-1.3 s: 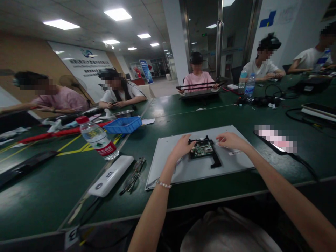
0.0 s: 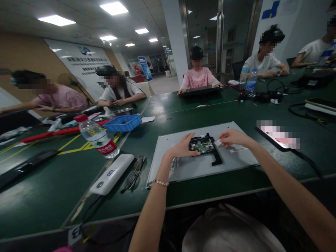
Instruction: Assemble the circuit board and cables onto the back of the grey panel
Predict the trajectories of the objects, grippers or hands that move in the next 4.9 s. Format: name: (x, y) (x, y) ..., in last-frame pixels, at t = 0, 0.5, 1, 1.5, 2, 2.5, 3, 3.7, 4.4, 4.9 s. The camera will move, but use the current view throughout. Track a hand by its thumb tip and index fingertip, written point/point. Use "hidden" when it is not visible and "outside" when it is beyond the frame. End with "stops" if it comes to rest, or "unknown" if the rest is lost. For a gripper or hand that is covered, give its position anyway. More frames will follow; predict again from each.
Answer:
long white tape strip: (174, 160) (174, 160) (174, 160) (174, 160) (174, 160) (174, 160) (174, 160) (174, 160) (174, 146) (178, 154)
left hand: (199, 154)/(195, 133) (206, 145)/(211, 139) (211, 149)/(218, 147) (209, 147)/(216, 146) (212, 149)/(218, 148) (213, 151)/(218, 150) (211, 147)/(216, 144) (175, 147)/(175, 141) (173, 140)/(174, 141) (176, 142)/(176, 142)
right hand: (220, 141)/(219, 142) (219, 142)/(216, 140) (217, 145)/(217, 144) (217, 144)/(217, 142) (218, 144)/(216, 143) (218, 146)/(217, 145) (218, 142)/(217, 143) (217, 140)/(217, 143) (215, 136)/(214, 139) (207, 142)/(201, 139)

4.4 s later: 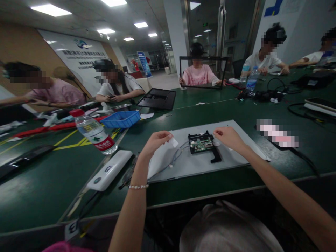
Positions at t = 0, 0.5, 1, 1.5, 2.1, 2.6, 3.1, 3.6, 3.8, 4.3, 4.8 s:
long white tape strip: (174, 141) (177, 150) (176, 149) (178, 153) stops
left hand: (172, 136)/(173, 138) (175, 139)/(175, 139) (176, 141)/(179, 142) (179, 150)/(179, 148) (179, 153)/(180, 148) (177, 150)/(178, 148) (178, 154)/(179, 148) (179, 151)/(180, 150) (179, 152)/(180, 150) (178, 151)/(180, 149) (181, 150)/(181, 148)
right hand: (215, 134)/(214, 137) (206, 139)/(201, 137) (184, 159)/(183, 159) (185, 158)/(183, 158) (184, 161)/(182, 160) (184, 169)/(185, 165) (182, 167)/(181, 161) (182, 166)/(182, 162) (182, 165)/(182, 162) (183, 163)/(183, 161) (184, 163)/(182, 161)

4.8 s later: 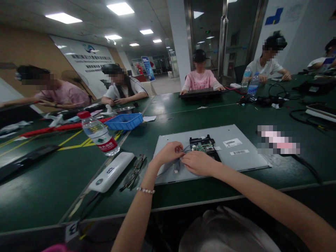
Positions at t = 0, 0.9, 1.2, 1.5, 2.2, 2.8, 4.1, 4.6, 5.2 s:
left hand: (183, 153)/(183, 151) (182, 154)/(183, 151) (180, 156)/(182, 151) (178, 155)/(179, 152) (179, 156)/(179, 155) (177, 160)/(180, 153) (176, 153)/(177, 152) (174, 144)/(175, 142) (177, 151)/(178, 152)
right hand: (186, 166)/(184, 164) (186, 165)/(183, 164) (186, 166)/(184, 166) (186, 166)/(187, 168) (185, 166)/(182, 164) (185, 166)/(182, 164) (185, 168)/(183, 165) (209, 141)/(205, 141) (218, 149)/(216, 148)

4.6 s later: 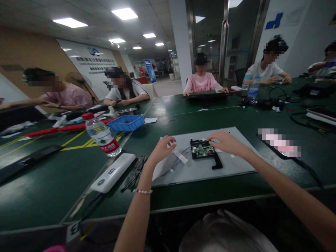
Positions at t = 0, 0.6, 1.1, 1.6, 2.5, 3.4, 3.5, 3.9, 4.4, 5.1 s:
long white tape strip: (181, 156) (183, 158) (178, 152) (177, 152) (176, 149) stops
left hand: (175, 146)/(177, 144) (179, 152)/(179, 153) (173, 147)/(178, 146) (173, 146)/(179, 144) (198, 143)/(196, 135) (201, 154)/(195, 136) (202, 154)/(195, 136) (202, 154)/(194, 136) (203, 153)/(197, 135) (211, 154)/(213, 145)
right hand: (210, 143)/(206, 143) (219, 152)/(217, 150) (221, 141)/(220, 139) (206, 140)/(204, 141) (207, 137)/(205, 137) (198, 140)/(198, 142) (198, 140)/(198, 142) (199, 141)/(196, 142) (211, 138)/(208, 136) (221, 146)/(218, 143)

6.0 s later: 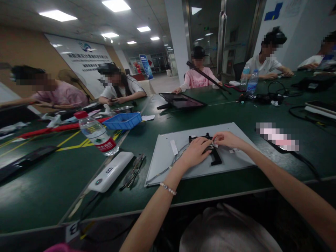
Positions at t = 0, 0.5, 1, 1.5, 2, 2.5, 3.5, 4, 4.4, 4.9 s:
long white tape strip: (174, 147) (174, 147) (174, 147) (174, 147) (174, 147) (175, 147) (177, 148) (178, 152) stops
left hand: (211, 151)/(214, 143) (212, 150)/(215, 141) (212, 151)/(216, 146) (212, 151)/(216, 145) (212, 151)/(215, 142) (190, 136)/(191, 130) (173, 139)/(174, 139) (175, 145)/(175, 143) (180, 155)/(180, 149) (180, 158)/(178, 149)
right hand: (215, 144)/(213, 142) (215, 142)/(214, 142) (216, 145)/(214, 145) (218, 145)/(215, 146) (219, 145)/(214, 143) (218, 141)/(215, 140) (210, 137)/(206, 136) (185, 173)/(180, 162) (183, 177)/(181, 167) (183, 179)/(182, 170)

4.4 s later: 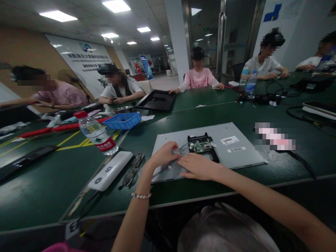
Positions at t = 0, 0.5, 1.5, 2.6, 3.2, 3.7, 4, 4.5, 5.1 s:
left hand: (178, 154)/(179, 149) (178, 157)/(177, 149) (177, 157)/(177, 149) (174, 156)/(177, 149) (176, 152)/(177, 149) (174, 149)/(175, 148) (172, 145)/(172, 142) (174, 149)/(173, 144) (174, 149)/(174, 146)
right hand: (181, 176)/(179, 166) (181, 178)/(180, 169) (180, 177)/(182, 168) (181, 169)/(179, 163) (181, 178)/(182, 168) (186, 174)/(184, 167) (210, 141)/(207, 139) (215, 145)/(213, 143) (215, 146)/(213, 145)

